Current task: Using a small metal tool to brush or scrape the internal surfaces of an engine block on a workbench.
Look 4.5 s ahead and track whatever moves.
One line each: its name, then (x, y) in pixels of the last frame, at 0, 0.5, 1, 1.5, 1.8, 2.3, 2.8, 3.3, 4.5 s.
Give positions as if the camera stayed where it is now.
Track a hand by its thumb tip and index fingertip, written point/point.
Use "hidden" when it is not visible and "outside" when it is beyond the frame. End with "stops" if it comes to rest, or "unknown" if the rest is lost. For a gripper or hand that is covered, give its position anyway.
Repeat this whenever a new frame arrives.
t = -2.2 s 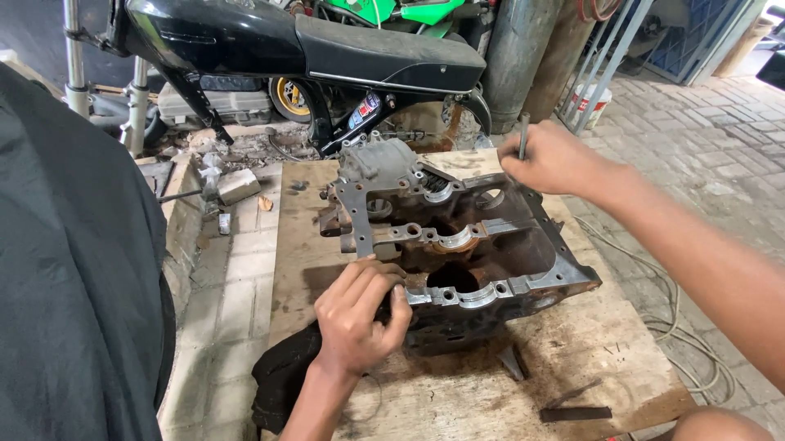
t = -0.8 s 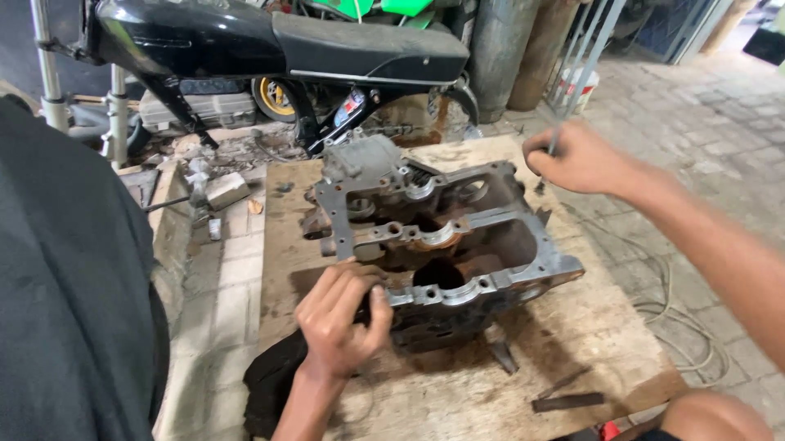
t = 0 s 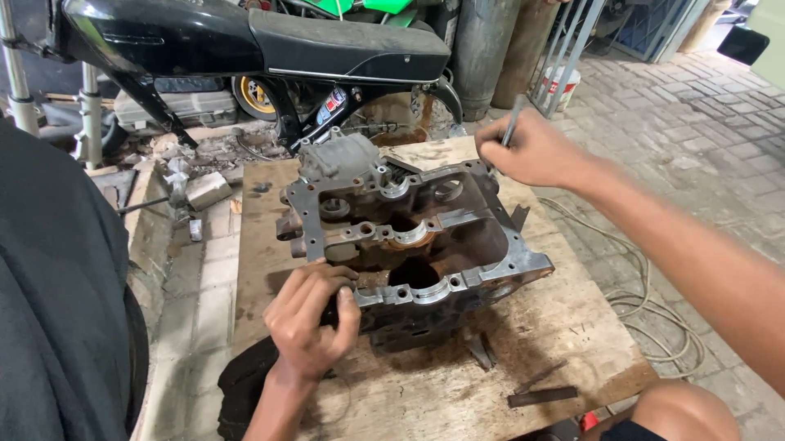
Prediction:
small thin metal scraping tool: (509, 129) (496, 139) (505, 132) (471, 129) (466, 131) (482, 133) (476, 115) (500, 128) (483, 131)
right hand: (488, 148)/(493, 172) (476, 146)/(478, 168) (482, 151)/(471, 160) (459, 139)/(467, 164) (462, 144)/(473, 169) (468, 165)/(460, 165) (466, 133)/(453, 146) (482, 161)/(483, 174) (469, 143)/(480, 169)

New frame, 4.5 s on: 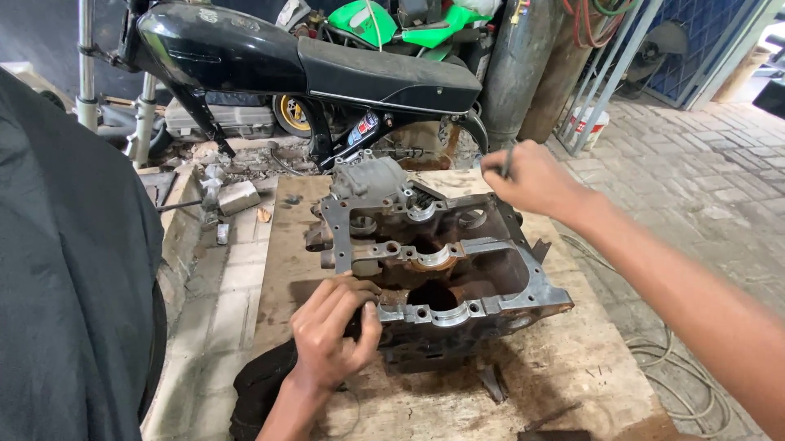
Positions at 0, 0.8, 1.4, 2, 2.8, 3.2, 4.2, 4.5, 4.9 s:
small thin metal scraping tool: (508, 163) (503, 147) (480, 156) (486, 152) (506, 158) (514, 157) (502, 161) (505, 154) (521, 153)
right hand: (493, 173)/(503, 198) (494, 168)/(498, 188) (480, 171)/(473, 181) (483, 172)/(498, 186) (490, 181)/(485, 195) (495, 188)/(490, 192) (490, 173)/(493, 192) (487, 174)/(477, 181) (504, 168)/(500, 186)

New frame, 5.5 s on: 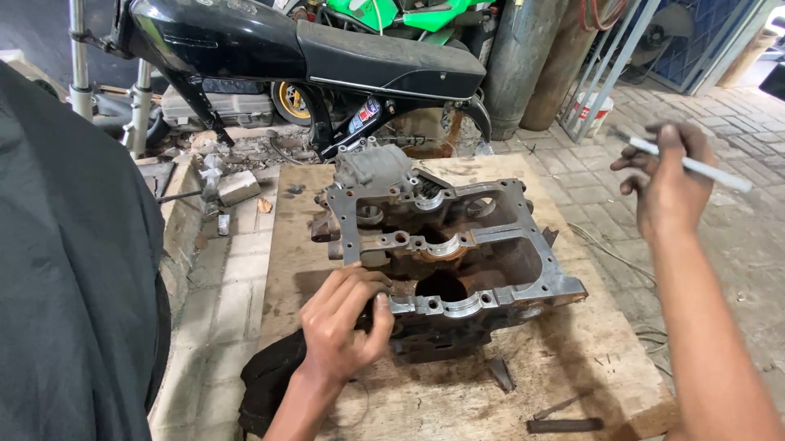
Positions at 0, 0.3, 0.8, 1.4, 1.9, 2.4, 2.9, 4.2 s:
small thin metal scraping tool: (681, 162) (661, 186) (622, 227) (599, 237) (588, 245) (589, 266) (591, 272) (491, 149)
left hand: (382, 292)/(385, 295) (381, 290)/(383, 298) (380, 293)/(385, 301) (541, 249)/(515, 208) (527, 241)/(519, 235) (534, 274)/(509, 286) (529, 303)/(516, 313) (345, 274)/(369, 286)
right hand: (669, 130)/(653, 131) (636, 166)/(633, 161) (578, 221)/(575, 202) (545, 242)/(546, 232) (539, 245)/(536, 244) (553, 264)/(539, 279) (586, 269)/(547, 300) (476, 167)/(506, 189)

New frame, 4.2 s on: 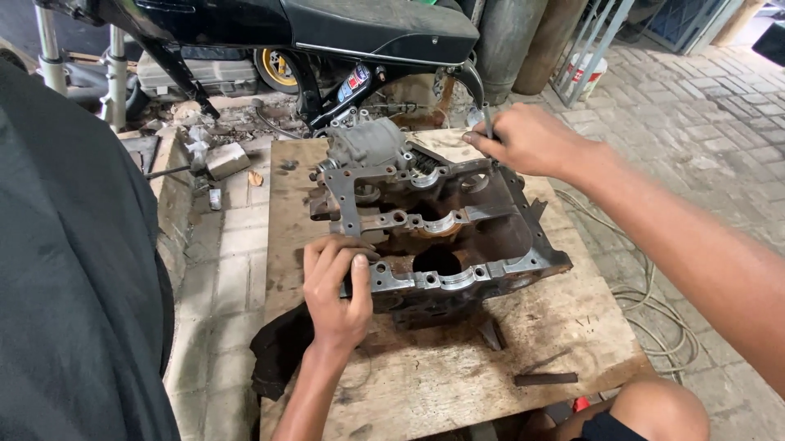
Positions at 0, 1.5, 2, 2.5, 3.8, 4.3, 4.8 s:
small thin metal scraping tool: (489, 125) (539, 135) (516, 171) (504, 158) (508, 153) (490, 158) (502, 145)
right hand: (475, 143)/(504, 164) (522, 130)/(510, 128) (497, 184)/(499, 180) (488, 180)/(492, 171) (493, 177)/(502, 173) (479, 178)/(491, 176) (487, 151)/(508, 158)

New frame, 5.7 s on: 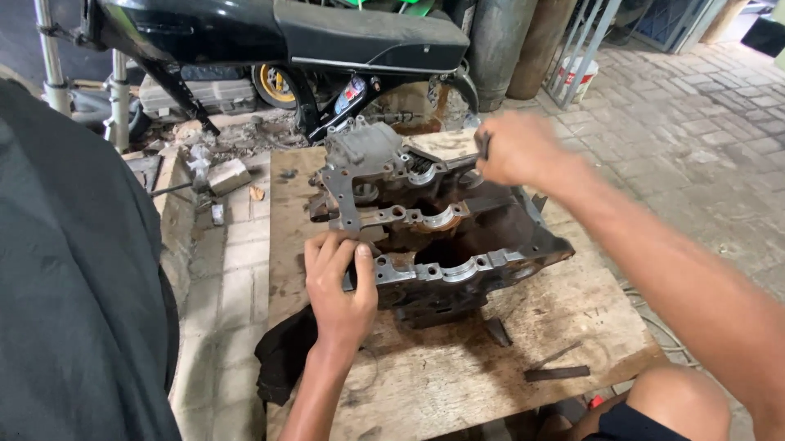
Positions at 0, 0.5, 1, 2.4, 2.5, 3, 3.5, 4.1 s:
small thin metal scraping tool: (483, 146) (489, 154) (494, 144) (495, 144) (482, 157) (499, 146) (489, 140) (537, 121)
right hand: (476, 171)/(488, 158) (476, 171)/(491, 164) (489, 153)/(499, 157) (484, 162)/(485, 158) (479, 169)/(488, 167) (490, 160)/(490, 161) (480, 155)/(494, 154) (500, 132)/(497, 127)

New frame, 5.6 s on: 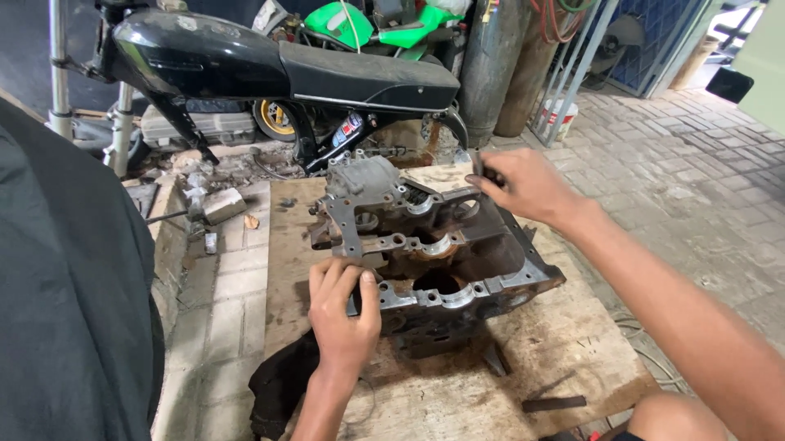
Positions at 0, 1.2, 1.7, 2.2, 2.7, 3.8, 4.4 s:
right hand: (471, 180)/(478, 185) (472, 192)/(476, 194) (473, 181)/(493, 193) (467, 192)/(481, 191) (467, 187)/(483, 189) (469, 185)/(480, 192) (483, 174)/(483, 176)

